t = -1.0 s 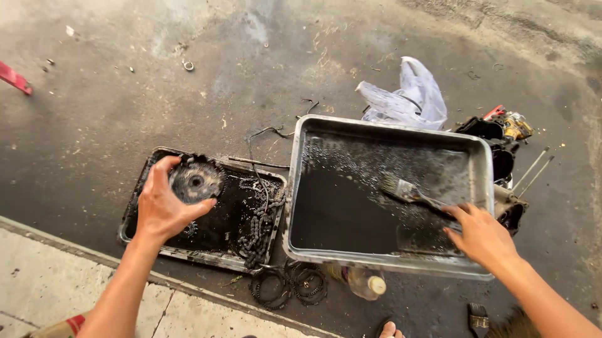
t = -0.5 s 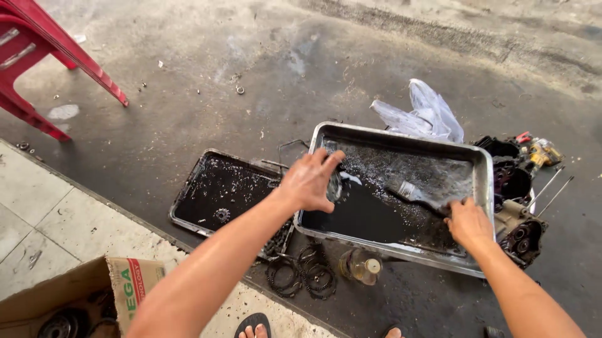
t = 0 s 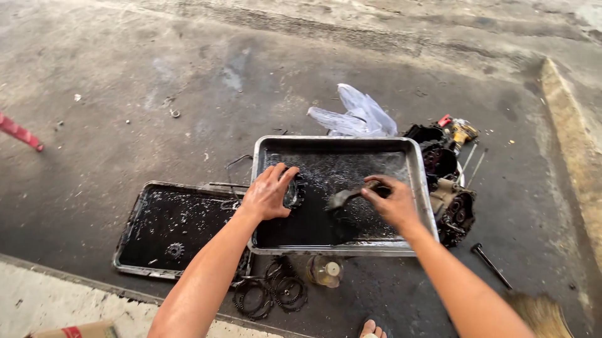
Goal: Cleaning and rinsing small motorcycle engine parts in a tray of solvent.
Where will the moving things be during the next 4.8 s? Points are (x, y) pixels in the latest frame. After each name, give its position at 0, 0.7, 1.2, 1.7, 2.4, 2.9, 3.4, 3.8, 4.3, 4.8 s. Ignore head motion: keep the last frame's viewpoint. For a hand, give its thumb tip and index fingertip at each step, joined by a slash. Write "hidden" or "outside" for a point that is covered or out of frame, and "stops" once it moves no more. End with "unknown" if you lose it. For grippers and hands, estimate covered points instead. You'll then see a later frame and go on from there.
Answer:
round metal clutch hub: (292, 192) (298, 195) (300, 192) (298, 191) (304, 194) (307, 197) (308, 193) (308, 194) (303, 200) (297, 195)
worn paintbrush with grey-brown handle: (357, 194) (335, 220) (323, 201) (326, 195) (342, 205) (339, 208) (332, 199) (335, 199) (321, 209) (333, 228)
left hand: (290, 212)/(295, 167) (289, 211)/(309, 163) (287, 211)/(300, 159) (288, 212)/(299, 159) (290, 212)/(304, 165) (288, 209)/(317, 167) (283, 201)/(309, 170) (285, 199)/(309, 172) (283, 201)/(307, 172) (283, 207)/(302, 167)
right hand: (362, 194)/(363, 182) (328, 220)/(329, 214) (316, 202)/(318, 196) (318, 199)/(321, 192) (337, 209)/(338, 201) (332, 212)/(333, 206) (324, 202)/(326, 196) (326, 202)/(326, 197) (316, 209)/(317, 203) (331, 229)/(330, 224)

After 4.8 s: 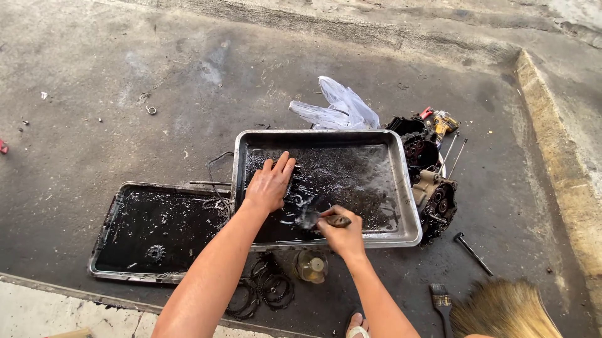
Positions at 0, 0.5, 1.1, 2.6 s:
round metal clutch hub: (287, 188) (283, 188) (286, 195) (273, 196)
worn paintbrush with grey-brown handle: (324, 219) (303, 189) (304, 203) (297, 195)
left hand: (273, 200)/(290, 160) (274, 203)/(282, 161) (277, 208)/(286, 164) (259, 203)/(272, 170)
right hand: (321, 220)/(320, 215) (303, 198)/(297, 191) (299, 205)/(298, 196) (294, 205)/(290, 197)

